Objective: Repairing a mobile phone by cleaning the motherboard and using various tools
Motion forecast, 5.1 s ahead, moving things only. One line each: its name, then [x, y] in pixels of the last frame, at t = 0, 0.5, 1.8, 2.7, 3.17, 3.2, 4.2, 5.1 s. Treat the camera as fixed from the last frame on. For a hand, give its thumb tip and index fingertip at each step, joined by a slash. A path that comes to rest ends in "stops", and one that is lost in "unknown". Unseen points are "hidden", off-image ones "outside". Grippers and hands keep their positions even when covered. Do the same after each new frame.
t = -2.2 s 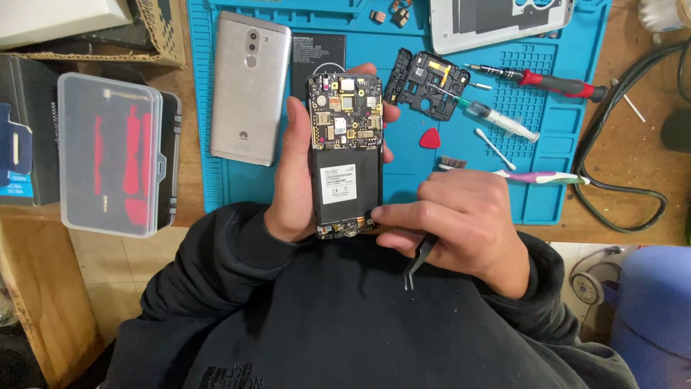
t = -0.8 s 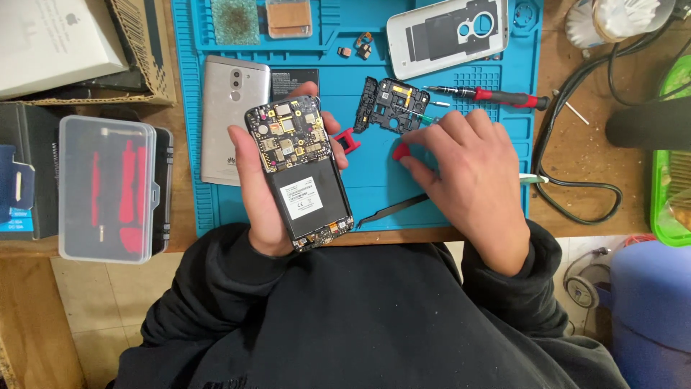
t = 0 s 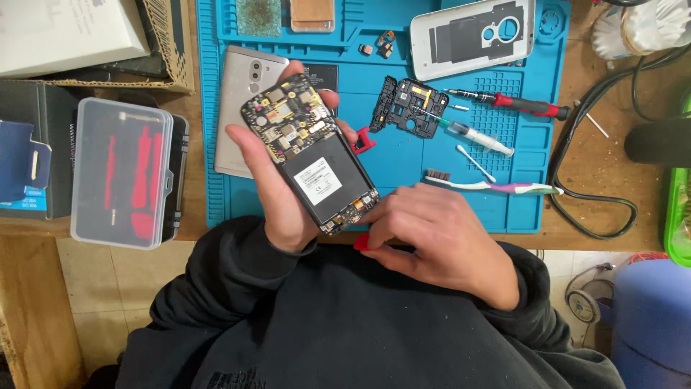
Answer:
opened phone with exposed motherboard: [310, 155] [331, 149] [347, 163] [344, 161] [342, 161] [343, 161] [332, 156] [323, 156]
red triangular pry pick: [362, 243] [357, 247] [354, 262] [356, 268] [352, 266] [352, 266] [369, 248] [387, 178]
left hand: [234, 132]/[300, 71] [271, 134]/[368, 83] [296, 138]/[396, 105] [282, 116]/[391, 135] [277, 112]/[392, 138] [275, 111]/[393, 138] [271, 122]/[374, 112] [268, 119]/[359, 120]
right hand: [360, 254]/[374, 246] [357, 250]/[374, 249] [356, 263]/[368, 258] [353, 269]/[386, 258] [355, 266]/[360, 260] [355, 265]/[360, 260] [369, 250]/[377, 244] [394, 183]/[396, 177]

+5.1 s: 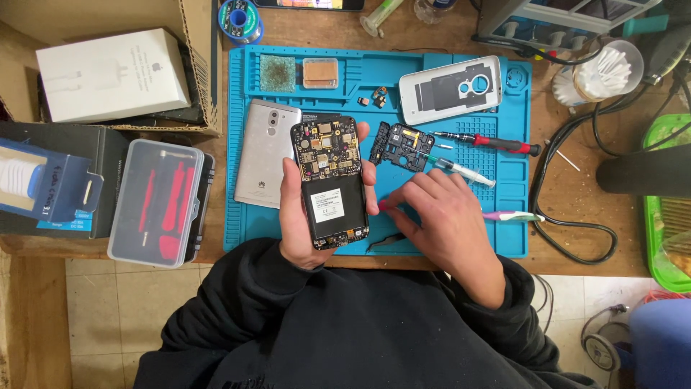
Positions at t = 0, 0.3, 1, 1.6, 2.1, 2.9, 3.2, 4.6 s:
opened phone with exposed motherboard: [329, 183] [331, 183] [337, 183] [350, 191] [355, 194] [359, 197] stops
red triangular pry pick: [384, 204] [390, 196] [403, 199] [401, 205] [397, 214] [399, 210] [395, 216] [412, 208]
left hand: [286, 153]/[359, 154] [286, 151]/[362, 156] [295, 150]/[368, 156] [310, 154]/[388, 161] [318, 159]/[387, 145] [329, 167]/[390, 147] [333, 168]/[395, 151] [324, 167]/[394, 161]
right hand: [391, 210]/[393, 204] [396, 202]/[398, 198] [403, 200]/[409, 205] [401, 205]/[409, 209] [396, 213]/[404, 215] [398, 211]/[405, 214] [393, 213]/[399, 217] [416, 203]/[400, 186]

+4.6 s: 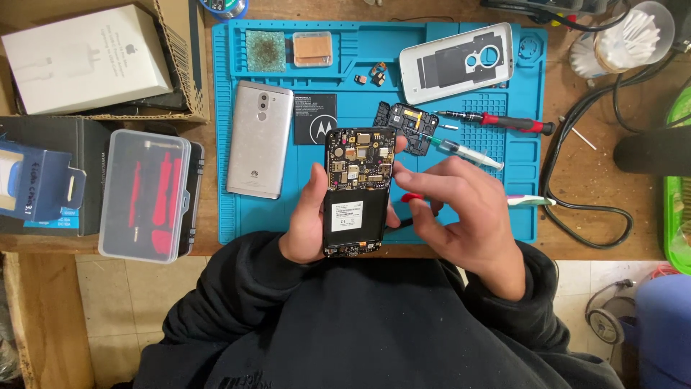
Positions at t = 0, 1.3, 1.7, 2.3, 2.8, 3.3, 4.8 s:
opened phone with exposed motherboard: [357, 191] [362, 190] [366, 189] [366, 189] [367, 191] [368, 192] [371, 186]
red triangular pry pick: [411, 198] hidden hidden hidden hidden hidden [423, 177]
left hand: [314, 156]/[392, 146] [322, 162]/[396, 149] [356, 174]/[399, 144] [363, 186]/[397, 149] [375, 187]/[402, 151] [367, 188]/[403, 157] [382, 185]/[401, 140]
right hand: [416, 192]/[397, 175] [428, 189]/[405, 184] [422, 191]/[398, 179] [411, 200]/[383, 197] [408, 197]/[383, 197] [407, 200]/[385, 200] [423, 176]/[423, 170]

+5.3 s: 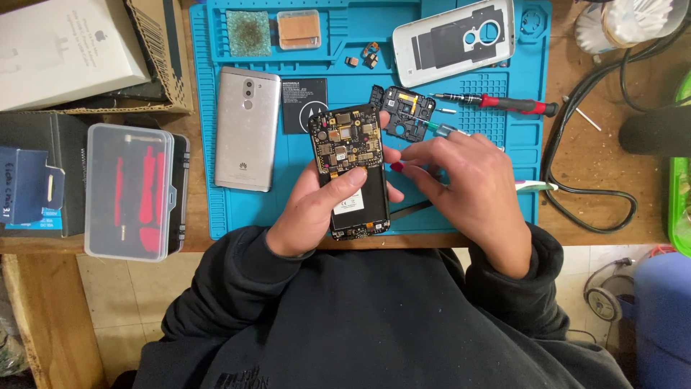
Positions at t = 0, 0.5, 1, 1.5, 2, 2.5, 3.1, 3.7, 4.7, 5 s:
opened phone with exposed motherboard: [350, 172] [365, 187] [367, 187] [369, 191] [374, 195] [372, 198] [331, 168] [284, 150] [338, 190] [346, 215]
red and black screwdriver: [499, 103] [499, 103] [499, 103] [499, 103] [499, 103] [499, 103] [499, 103] [499, 103] [518, 109] [542, 142]
left hand: [364, 170]/[385, 129] [383, 189]/[402, 141] [384, 190]/[402, 142] [385, 194]/[404, 166] [393, 215]/[404, 167] [324, 175]/[412, 186] [273, 148]/[356, 105] [229, 135]/[290, 89] [288, 154]/[360, 106] [296, 182]/[371, 138]
right hand: [405, 165]/[411, 161] [391, 172]/[412, 169] [408, 167]/[422, 180] [414, 169]/[416, 132] [385, 185]/[413, 152] [389, 206]/[405, 133] [501, 154]/[517, 123] [487, 191]/[498, 194] [529, 121]/[542, 108] [578, 144]/[591, 137]

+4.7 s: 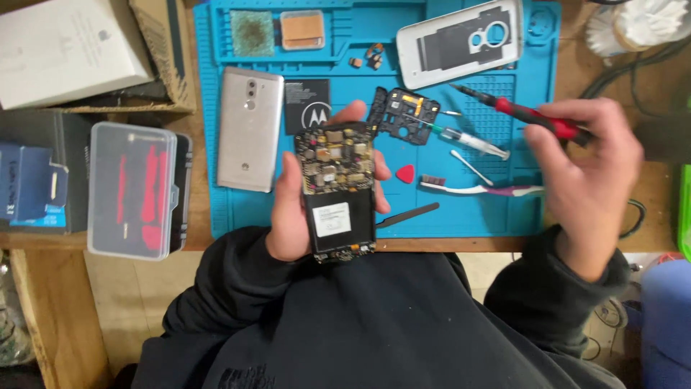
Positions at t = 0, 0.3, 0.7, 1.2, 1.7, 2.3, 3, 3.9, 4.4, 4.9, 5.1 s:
opened phone with exposed motherboard: [338, 192] [344, 218] [345, 234] [347, 225] [349, 220] [351, 215] [351, 214] [359, 210] stops
red and black screwdriver: [524, 113] [548, 148] [550, 184] [536, 205] [512, 219] [505, 235] [505, 224] [465, 210] stops
left hand: [288, 156]/[362, 108] [295, 185]/[372, 141] [294, 198]/[376, 159] [294, 185]/[377, 147] [295, 180]/[376, 141] [303, 176]/[378, 137] [304, 177]/[378, 137] [333, 183]/[381, 142] stops
right hand: [534, 125]/[548, 113] [585, 150]/[598, 143] [620, 196]/[580, 185] [615, 230]/[617, 199] [591, 252]/[601, 217] [576, 283]/[597, 252] [560, 263]/[589, 247] [513, 240]/[562, 225] [513, 233]/[559, 219] stops

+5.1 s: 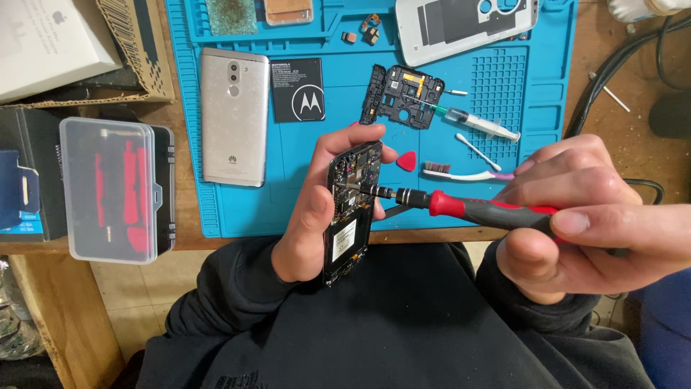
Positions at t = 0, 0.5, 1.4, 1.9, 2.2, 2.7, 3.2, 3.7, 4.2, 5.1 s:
opened phone with exposed motherboard: [351, 214] [350, 211] [336, 191] stops
red and black screwdriver: [468, 210] [468, 209] [453, 176] [451, 176] [446, 176] [444, 173] [445, 170] [444, 170] [446, 166] [452, 172]
left hand: [320, 193]/[377, 134] [330, 192]/[380, 133] [316, 177]/[356, 108] [314, 177]/[352, 109] [316, 174]/[352, 110] [317, 176]/[352, 110] [318, 174]/[353, 111] [315, 175]/[350, 109] [318, 176]/[351, 111] [323, 178]/[357, 114]
right hand: [525, 237]/[579, 224] [547, 221]/[544, 210] [502, 193]/[501, 153] [507, 211]/[493, 155] [482, 190]/[503, 164] [478, 186]/[507, 150] [475, 181]/[504, 150] [471, 184]/[495, 153] [474, 191]/[503, 146] [483, 181]/[521, 158]

